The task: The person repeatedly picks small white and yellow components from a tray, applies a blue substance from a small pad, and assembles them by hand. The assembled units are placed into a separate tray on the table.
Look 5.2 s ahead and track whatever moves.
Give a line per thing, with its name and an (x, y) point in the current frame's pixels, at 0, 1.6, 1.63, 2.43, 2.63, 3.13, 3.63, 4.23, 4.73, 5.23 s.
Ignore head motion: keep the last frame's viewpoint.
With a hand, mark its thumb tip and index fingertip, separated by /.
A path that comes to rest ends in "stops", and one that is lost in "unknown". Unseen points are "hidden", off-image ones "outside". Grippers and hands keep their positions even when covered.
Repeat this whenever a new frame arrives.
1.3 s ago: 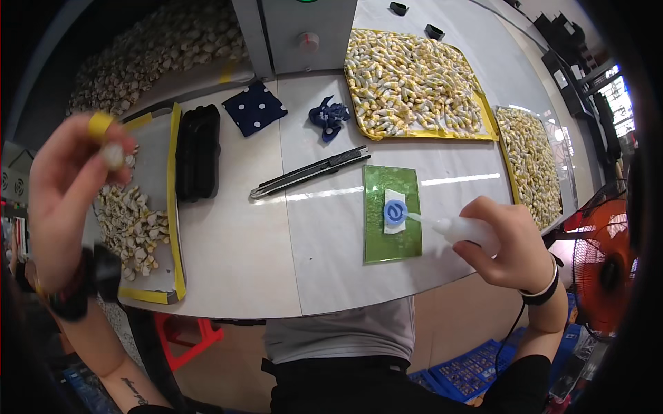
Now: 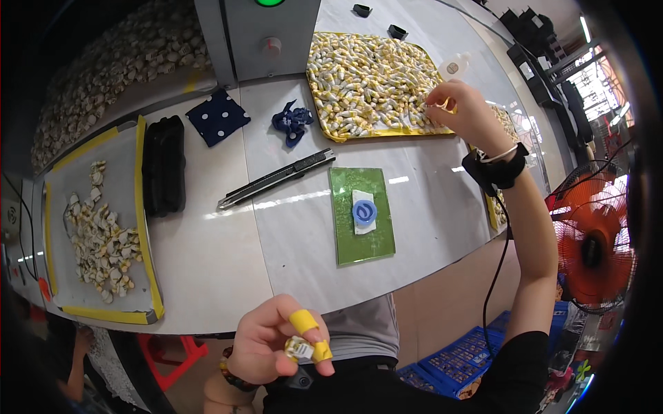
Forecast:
small white figurine torso: (299, 349) (324, 333) (325, 333) (347, 342) (346, 344) (330, 346) (320, 337) (313, 341) (321, 331) (324, 328)
white and yellow figurine limb: hidden (379, 219) (376, 219) (340, 328) (340, 330) (334, 339) (317, 327) (311, 334) (313, 328) (318, 324)
left hand: (277, 372)/(311, 329) (296, 333)/(336, 321) (298, 331)/(341, 323) (327, 322)/(368, 328) (323, 326)/(371, 329) (308, 340)/(346, 335) (287, 329)/(337, 329) (279, 336)/(329, 333) (296, 330)/(334, 321) (295, 329)/(341, 315)
right hand: (434, 108)/(435, 103) (401, 220)/(391, 217) (400, 224)/(389, 219) (358, 326)/(348, 319) (359, 330)/(347, 322) (468, 217)/(465, 196) (503, 158)/(504, 150) (503, 149)/(503, 144) (400, 218)/(394, 208) (400, 231)/(383, 215)

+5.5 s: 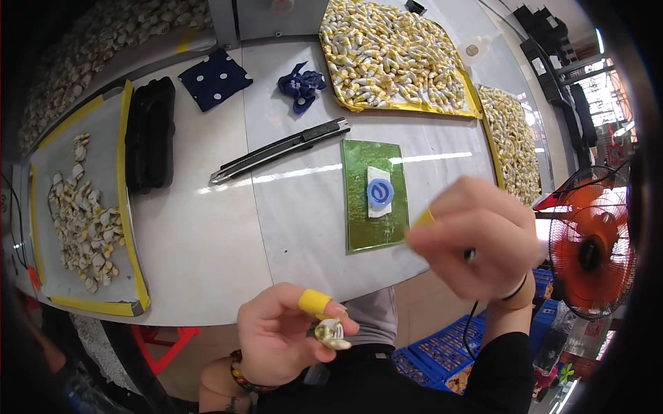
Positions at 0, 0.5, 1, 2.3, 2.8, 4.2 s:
small white figurine torso: (329, 331) (355, 348) (362, 349) (105, 271) hidden hidden
white and yellow figurine limb: (338, 344) (375, 360) (376, 360) hidden hidden hidden
white and yellow figurine limb: (379, 237) (367, 339) (367, 342) hidden hidden hidden
left hand: (336, 354)/(328, 309) (365, 360)/(351, 336) (369, 353)/(348, 343) (114, 286)/(98, 262) (135, 42)/(132, 20) (282, 371)/(338, 343)
right hand: (416, 243)/(416, 235) (382, 329)/(384, 325) (385, 341)/(382, 329) (419, 331)/(417, 303) (448, 288)/(455, 268) (455, 99)/(455, 94)

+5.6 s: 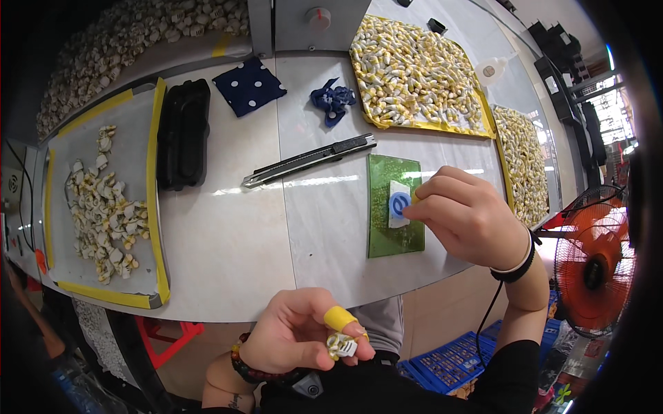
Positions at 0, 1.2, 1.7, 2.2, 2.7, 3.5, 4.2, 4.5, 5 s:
small white figurine torso: (343, 346) (372, 343) (376, 346) (329, 325) (321, 335) (330, 335) (327, 333) (346, 347) (362, 346)
white and yellow figurine limb: (404, 212) (369, 324) (373, 326) (316, 321) (307, 335) (321, 340) (323, 333) (366, 360) (381, 356)
white and yellow figurine limb: hidden hidden hidden hidden hidden (425, 217) (400, 208) (397, 313) (375, 335)
left hand: (320, 359)/(346, 326) (351, 326)/(394, 327) (355, 327)/(395, 320) (306, 325)/(338, 310) (291, 337)/(331, 319) (302, 343)/(340, 318) (293, 346)/(338, 313) (357, 362)/(348, 330) (369, 355)/(362, 328)
right hand: (429, 218)/(418, 213) (387, 326)/(388, 322) (392, 333)/(387, 324) (535, 176)/(534, 160) (534, 170)/(534, 167) (446, 223)/(442, 218) (425, 215)/(418, 207) (413, 298)/(413, 294) (390, 332)/(393, 326)

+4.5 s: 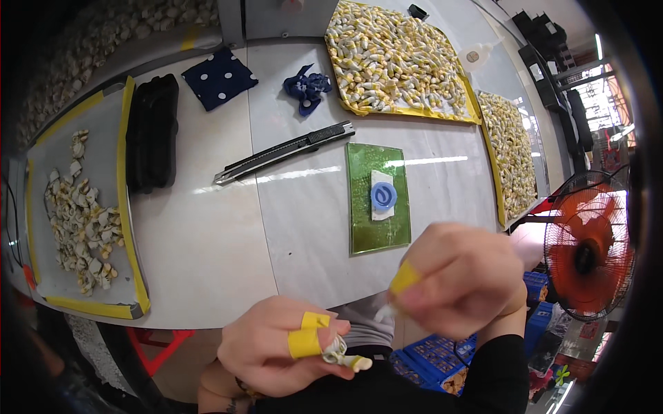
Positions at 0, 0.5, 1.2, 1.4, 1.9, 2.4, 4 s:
small white figurine torso: (335, 350) (351, 347) (358, 359) (358, 357) (345, 342) (355, 342) (89, 272)
white and yellow figurine limb: (356, 362) (372, 356) (377, 368) (375, 366) (349, 358) (362, 356) (100, 282)
white and yellow figurine limb: (385, 313) (364, 337) (365, 351) (366, 349) (330, 348) (349, 341) hidden
left hand: (348, 364)/(335, 332) (360, 356)/(349, 330) (367, 362)/(351, 349) (362, 359)/(351, 341) (351, 362)/(344, 325) (355, 358)/(352, 342) (87, 287)/(71, 269)
right hand: (402, 295)/(402, 293) (380, 333)/(383, 327) (382, 350)/(381, 343) (382, 346)/(380, 341) (379, 343)/(375, 332) (369, 355)/(362, 341) (437, 311)/(442, 296)

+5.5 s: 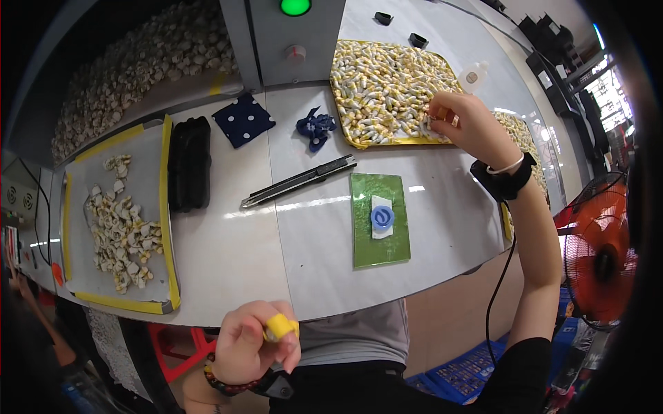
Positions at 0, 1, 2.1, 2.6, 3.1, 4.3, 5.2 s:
small white figurine torso: (271, 334) (302, 345) (354, 329) (359, 335) (347, 348) (332, 350) (354, 348)
white and yellow figurine limb: (428, 119) (403, 223) (363, 317) (355, 310) (346, 354) (331, 357) (373, 358)
white and yellow figurine limb: hidden hidden hidden hidden hidden (408, 216) (380, 321)
left hand: (240, 311)/(289, 341) (281, 370)/(318, 331) (330, 316)/(360, 326) (339, 319)/(368, 327) (336, 363)/(349, 332) (318, 368)/(339, 338) (366, 369)/(360, 329)
right hand: (437, 125)/(440, 118) (415, 228)/(411, 214) (382, 312)/(377, 311) (375, 317)/(367, 311) (496, 204)/(496, 190) (426, 219)/(419, 211) (394, 309)/(390, 303)

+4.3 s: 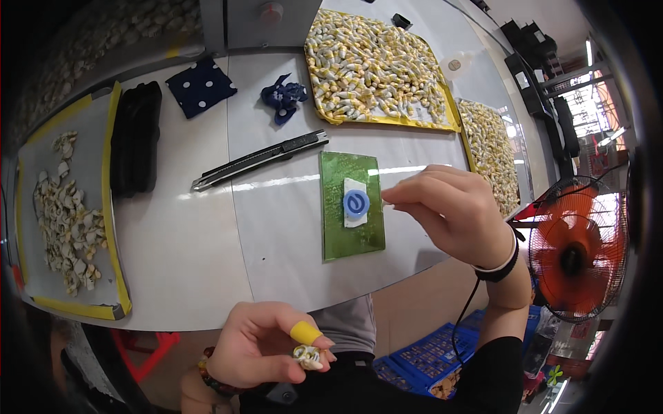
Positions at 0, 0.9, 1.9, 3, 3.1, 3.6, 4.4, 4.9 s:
small white figurine torso: (309, 357) (333, 352) (354, 351) (351, 344) (352, 341) (62, 258) hidden hidden
white and yellow figurine limb: (309, 364) (355, 362) (370, 358) (361, 358) (362, 355) hidden hidden hidden
white and yellow figurine limb: (385, 202) (362, 323) (359, 343) (349, 345) (349, 342) hidden hidden hidden
left hand: (297, 379)/(315, 342) (347, 373)/(339, 332) (366, 357)/(341, 342) (347, 356)/(351, 334) (347, 354)/(351, 336) (59, 284)/(48, 259) (83, 38)/(85, 37) (254, 353)/(286, 338)
right hand: (405, 206)/(399, 197) (375, 308)/(375, 305) (365, 339)/(376, 336) (367, 350)/(356, 338) (366, 348)/(357, 339) (409, 328)/(409, 304) (458, 171)/(460, 161) (414, 109)/(418, 103)

